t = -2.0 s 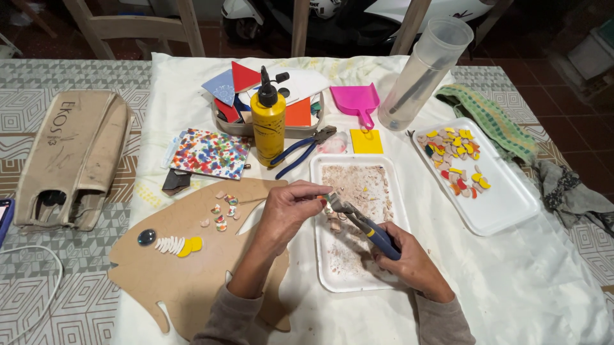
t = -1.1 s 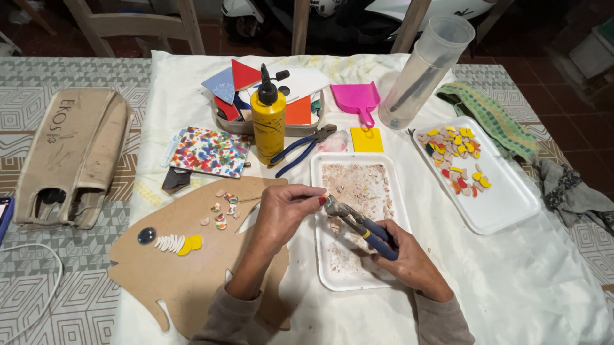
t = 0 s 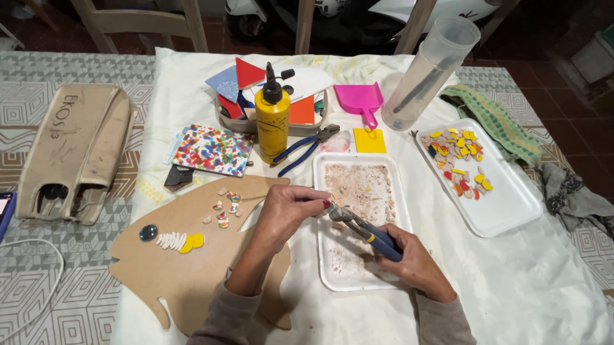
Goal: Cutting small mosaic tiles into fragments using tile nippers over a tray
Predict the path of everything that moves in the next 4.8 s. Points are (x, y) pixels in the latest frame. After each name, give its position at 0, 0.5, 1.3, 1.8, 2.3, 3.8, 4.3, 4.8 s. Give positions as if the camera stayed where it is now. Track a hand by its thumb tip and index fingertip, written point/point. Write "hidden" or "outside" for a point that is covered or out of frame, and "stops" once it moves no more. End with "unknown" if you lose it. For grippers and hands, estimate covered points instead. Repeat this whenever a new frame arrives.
left hand: (327, 204)/(330, 195) (324, 199)/(327, 180) (332, 200)/(331, 194) (330, 201)/(332, 193) (327, 203)/(328, 194) (327, 209)/(335, 198) stops
right hand: (371, 264)/(371, 247) (379, 255)/(374, 236) (370, 258)/(369, 231) (379, 260)/(370, 238) (369, 259)/(375, 251) (378, 262)/(369, 241) (368, 256)/(377, 251) (373, 250)/(378, 235)

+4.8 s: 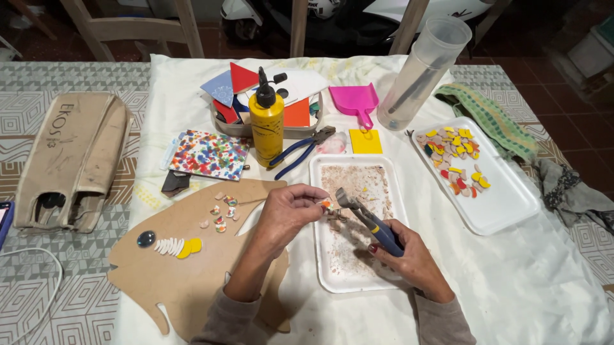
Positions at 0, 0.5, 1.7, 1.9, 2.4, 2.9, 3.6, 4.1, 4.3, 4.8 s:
tile nippers with blue and yellow handles: (371, 224) (367, 230) (372, 226) (374, 220) (368, 234) (367, 234) (381, 214) (372, 219) (369, 221) (369, 209)
small multicoloured tile fragment: (326, 203) (325, 210) (326, 202) (323, 198) (330, 207) (329, 211) (328, 199) (328, 198) (328, 197) (345, 211)
left hand: (322, 212)/(329, 197) (322, 205)/(323, 200) (320, 199)/(323, 190) (319, 202)/(321, 191) (321, 205)/(327, 199) (321, 208)/(326, 203) (323, 201)/(328, 193) (327, 207)/(329, 182) (328, 201)/(327, 185) (348, 217)/(348, 206)
right hand: (369, 249)/(373, 234) (367, 255)/(367, 230) (370, 248)/(379, 250) (372, 242)/(381, 249) (365, 258)/(364, 235) (364, 258)/(364, 242) (376, 240)/(378, 240) (368, 243)/(371, 244) (366, 247)/(371, 246) (367, 241)/(374, 239)

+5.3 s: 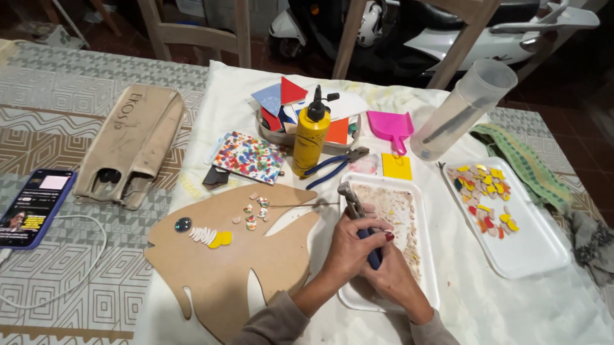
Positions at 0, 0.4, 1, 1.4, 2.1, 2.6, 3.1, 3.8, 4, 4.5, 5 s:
tile nippers with blue and yellow handles: (361, 223) (363, 234) (374, 237) (385, 251) (395, 224) (383, 230) (381, 230) (378, 233) (380, 234) stops
small multicoloured tile fragment: (389, 232) (386, 225) (390, 234) (403, 258) (341, 196) (348, 200) (350, 196) (355, 199) stops
left hand: (388, 234)/(389, 226) (387, 229)/(388, 222) (394, 239)/(395, 232) (404, 261)/(408, 255) (347, 203)/(341, 182) (343, 203)/(349, 196) (347, 203)/(354, 189) (353, 205)/(356, 193) (354, 206)/(356, 194) (354, 207)/(357, 194) (354, 212)/(357, 195)
right hand: (353, 259)/(362, 235) (357, 282)/(362, 237) (386, 299)/(358, 275) (413, 274)/(358, 254) (384, 244)/(385, 234) (378, 255)/(384, 230) (374, 253)/(379, 230) (375, 257)/(376, 241) (374, 256)/(374, 252) (379, 261)/(376, 242) (386, 269)/(378, 246)

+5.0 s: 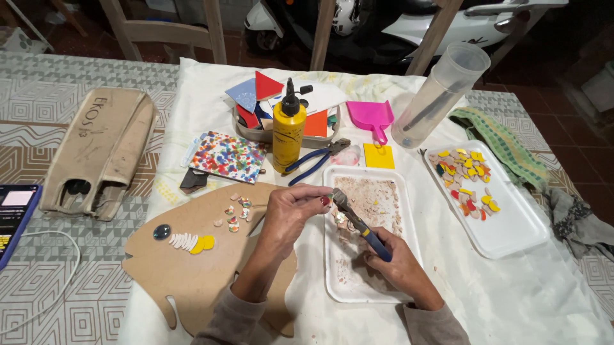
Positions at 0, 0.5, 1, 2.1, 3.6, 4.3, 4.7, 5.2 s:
small multicoloured tile fragment: (330, 196) (328, 196) (329, 198) (331, 202) (334, 204) (329, 205) stops
left hand: (329, 206)/(332, 189) (329, 201)/(330, 187) (332, 207)/(331, 189) (325, 205)/(330, 195) (326, 208)/(332, 197) (322, 208)/(331, 197) (322, 209)/(331, 199) (318, 212)/(329, 201)
right hand: (367, 259)/(359, 237) (365, 258)/(356, 232) (358, 253)/(363, 253) (359, 257)/(363, 234) (366, 258)/(370, 238) (364, 258)/(369, 232) (366, 261)/(366, 234) (363, 259)/(362, 239)

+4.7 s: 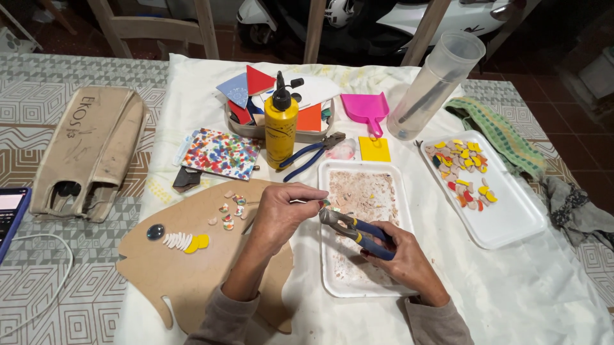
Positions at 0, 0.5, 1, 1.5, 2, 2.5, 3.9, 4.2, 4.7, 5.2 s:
right hand: (364, 257)/(364, 230) (361, 255)/(360, 235) (363, 254)/(364, 232) (363, 250)/(366, 229) (364, 250)/(366, 226) (364, 253)/(362, 231) (362, 252)/(363, 244) (362, 256)/(362, 238) (361, 254)/(361, 243) (360, 256)/(365, 252)

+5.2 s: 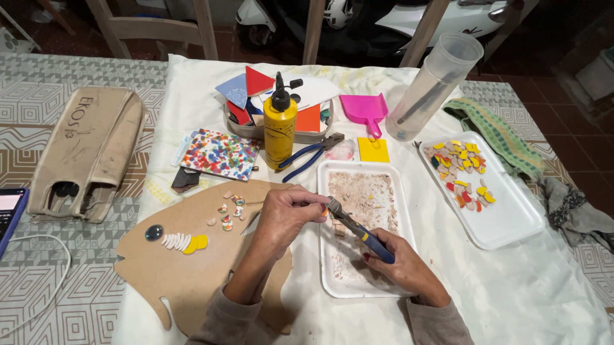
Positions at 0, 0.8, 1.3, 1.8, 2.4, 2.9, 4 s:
tile nippers with blue and yellow handles: (362, 232) (364, 232) (359, 235) (358, 237) (359, 238) (359, 240) (375, 221)
left hand: (324, 211)/(330, 199) (321, 206)/(326, 194) (320, 209)/(329, 198) (318, 212)/(328, 202) (317, 213)/(327, 203) (318, 215)/(327, 207) (252, 198)/(263, 196)
right hand: (360, 257)/(364, 252) (366, 258)/(364, 232) (363, 262)/(363, 232) (363, 261)/(362, 238) (366, 265)/(364, 234) (371, 268)/(362, 244) (374, 250)/(377, 229)

